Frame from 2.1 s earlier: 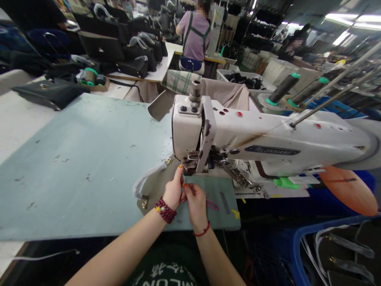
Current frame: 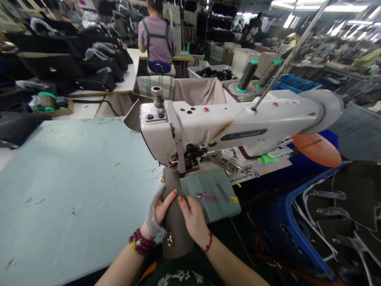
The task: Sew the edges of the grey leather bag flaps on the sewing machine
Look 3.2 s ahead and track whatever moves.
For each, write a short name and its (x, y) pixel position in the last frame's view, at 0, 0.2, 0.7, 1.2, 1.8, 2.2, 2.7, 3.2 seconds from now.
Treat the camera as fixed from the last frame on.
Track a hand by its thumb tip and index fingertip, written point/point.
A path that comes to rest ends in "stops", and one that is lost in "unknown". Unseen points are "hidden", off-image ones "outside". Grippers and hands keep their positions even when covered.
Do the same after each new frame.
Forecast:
grey leather bag flap with wrapped handle and gold fittings: (173, 213) (175, 215) (173, 209) (170, 197) (165, 189) (166, 188) (162, 181) (160, 179)
left hand: (175, 190)/(176, 186) (175, 190)/(178, 187) (174, 183)/(175, 181) (171, 174)/(172, 170) (170, 165)/(170, 162) (168, 177)/(172, 179) (172, 169)/(175, 168) (172, 169)/(175, 166)
right hand: (179, 197)/(176, 206) (181, 197)/(178, 206) (179, 190)/(176, 199) (176, 179)/(177, 191) (174, 172)/(176, 185) (176, 175)/(177, 183) (174, 173)/(173, 183) (174, 171)/(172, 179)

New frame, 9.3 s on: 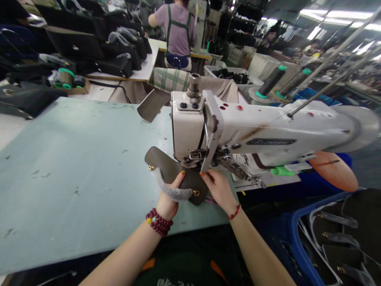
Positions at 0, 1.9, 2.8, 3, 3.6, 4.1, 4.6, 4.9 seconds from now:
grey leather bag flap with wrapped handle and gold fittings: (176, 175) (176, 171) (172, 171) (171, 172) (172, 172) (170, 167) (168, 162) (166, 161)
right hand: (201, 173)/(198, 175) (183, 174)/(181, 180) (184, 186)/(183, 194) (189, 179)/(182, 192) (186, 184)/(183, 194) (185, 176)/(182, 187) (184, 167)/(178, 176) (184, 169)/(179, 177)

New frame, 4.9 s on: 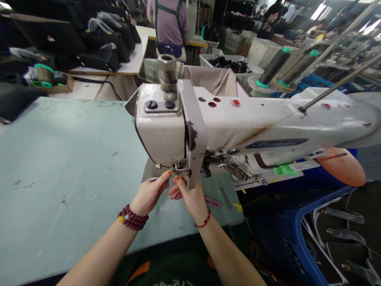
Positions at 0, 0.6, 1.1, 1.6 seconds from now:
grey leather bag flap with wrapped handle and gold fittings: (156, 167) (151, 171) (148, 184) (148, 178)
left hand: (171, 173)/(173, 175) (170, 174)/(177, 185) (159, 205)/(158, 194) (150, 191)/(152, 173)
right hand: (176, 175)/(172, 183) (177, 187)/(174, 196) (186, 181)/(182, 190) (170, 175)/(172, 191)

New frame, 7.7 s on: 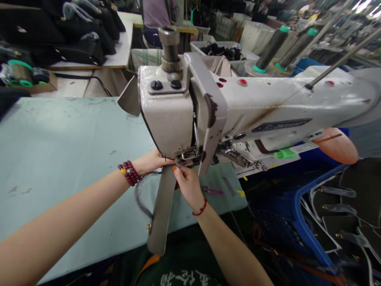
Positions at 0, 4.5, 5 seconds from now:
grey leather bag flap with wrapped handle and gold fittings: (163, 203) (160, 236) (166, 234)

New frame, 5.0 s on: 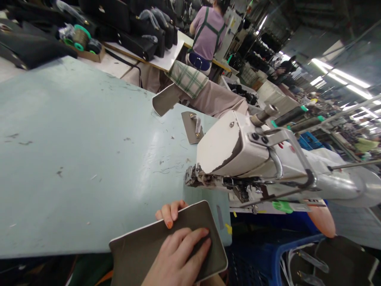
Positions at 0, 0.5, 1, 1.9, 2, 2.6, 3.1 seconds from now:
grey leather bag flap with wrapped handle and gold fittings: (166, 249) (153, 242) (156, 235) (168, 229) (168, 228) (177, 222) (178, 224)
left hand: (197, 261)/(209, 240) (152, 212)/(157, 208) (155, 201)/(157, 197) (163, 198)/(163, 192) (163, 195)/(163, 191) (176, 193)/(180, 174) (192, 196)/(191, 197)

